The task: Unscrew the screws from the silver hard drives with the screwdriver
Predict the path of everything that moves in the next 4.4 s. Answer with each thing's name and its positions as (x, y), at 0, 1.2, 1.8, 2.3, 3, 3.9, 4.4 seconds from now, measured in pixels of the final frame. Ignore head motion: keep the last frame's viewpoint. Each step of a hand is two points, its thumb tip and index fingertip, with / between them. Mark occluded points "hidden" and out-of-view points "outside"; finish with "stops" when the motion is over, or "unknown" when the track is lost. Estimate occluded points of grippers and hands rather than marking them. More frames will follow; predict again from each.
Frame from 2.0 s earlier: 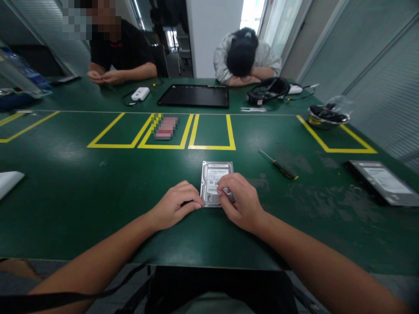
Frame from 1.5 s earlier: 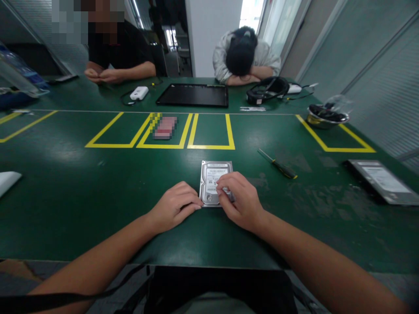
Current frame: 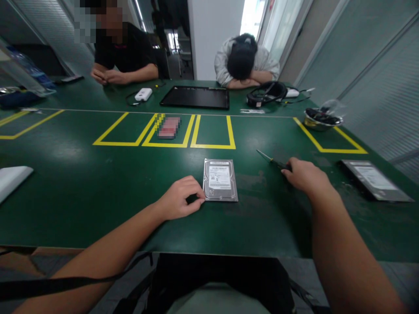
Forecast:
black and yellow screwdriver: (278, 163) (214, 184) (205, 179) (204, 181) (200, 182) stops
right hand: (283, 170)/(288, 169) (221, 172)/(223, 153) (206, 176)/(207, 159) (204, 180)/(204, 165) (202, 181)/(195, 170) (203, 183)/(194, 174) (206, 180)/(193, 175)

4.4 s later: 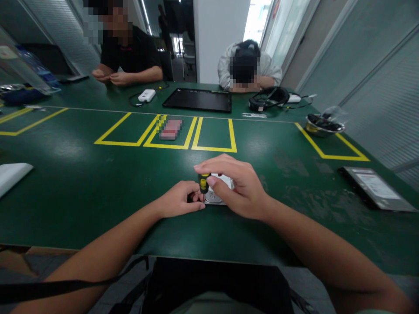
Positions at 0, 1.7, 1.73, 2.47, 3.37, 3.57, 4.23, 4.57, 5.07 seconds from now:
right hand: (209, 183)/(196, 177) (202, 188)/(197, 176) (202, 187)/(198, 176) (207, 183)/(191, 175) (208, 183)/(193, 177) (203, 187)/(197, 179) (208, 184)/(195, 179) (201, 193)/(198, 179) (209, 181)/(197, 178)

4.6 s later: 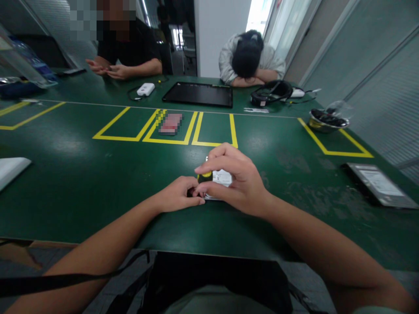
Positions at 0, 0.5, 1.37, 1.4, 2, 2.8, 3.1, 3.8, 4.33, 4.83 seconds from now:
black and yellow screwdriver: (204, 179) (204, 182) (204, 179) (204, 179) (203, 180) (204, 178) (205, 178) (207, 178) (215, 179) (210, 177)
right hand: (199, 189)/(197, 174) (209, 177)/(195, 173) (205, 179)/(196, 170) (206, 179)/(196, 170) (209, 178)/(196, 173) (202, 184)/(198, 171) (205, 181)/(202, 173) (204, 183)/(204, 171) (209, 178)/(195, 171) (206, 182)/(193, 153)

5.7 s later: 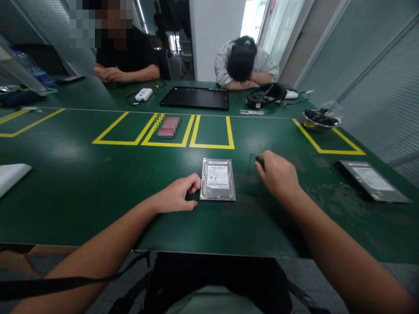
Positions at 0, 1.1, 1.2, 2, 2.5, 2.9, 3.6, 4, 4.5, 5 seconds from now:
left hand: (194, 203)/(196, 191) (196, 166)/(196, 167) (196, 166)/(197, 168) (195, 166)/(197, 168) (195, 167)/(197, 169) (195, 167)/(197, 169) (195, 167)/(197, 169) (195, 167)/(197, 169) (198, 157)/(199, 160) (215, 171)/(210, 166)
right hand: (259, 164)/(260, 162) (259, 165)/(259, 162) (262, 165)/(262, 161) (325, 179)/(325, 184) (330, 181)/(332, 185) (334, 179)/(333, 184) (339, 174)/(336, 177) (335, 172)/(336, 176) (264, 162)/(263, 164) (221, 162)/(221, 169)

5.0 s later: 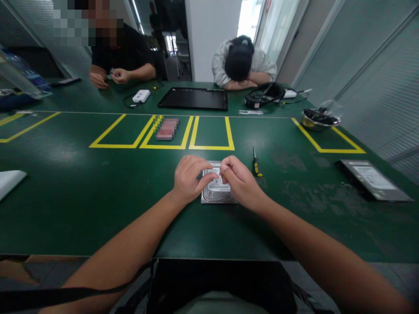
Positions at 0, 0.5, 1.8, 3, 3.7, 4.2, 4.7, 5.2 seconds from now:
left hand: (217, 175)/(212, 170) (218, 175)/(222, 171) (218, 174)/(218, 174) (228, 192)/(227, 193) (229, 200)/(227, 200) stops
right hand: (223, 165)/(222, 172) (220, 168)/(221, 174) (239, 205)/(229, 173) (233, 206)/(225, 174) (230, 205)/(222, 175) (232, 205)/(224, 177) (243, 182)/(240, 167) (242, 183)/(239, 169)

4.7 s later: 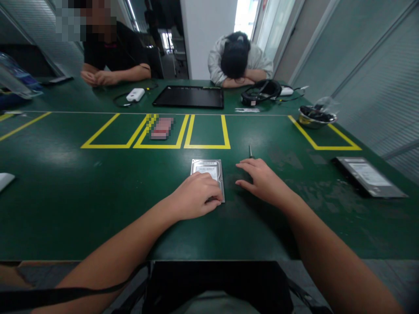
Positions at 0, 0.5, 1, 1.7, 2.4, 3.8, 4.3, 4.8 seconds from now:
right hand: (238, 181)/(235, 166) (237, 182)/(234, 168) (238, 182)/(234, 168) (238, 182)/(235, 167) (238, 183)/(235, 168) (238, 183)/(234, 169) (244, 173)/(244, 164) (248, 168)/(247, 163)

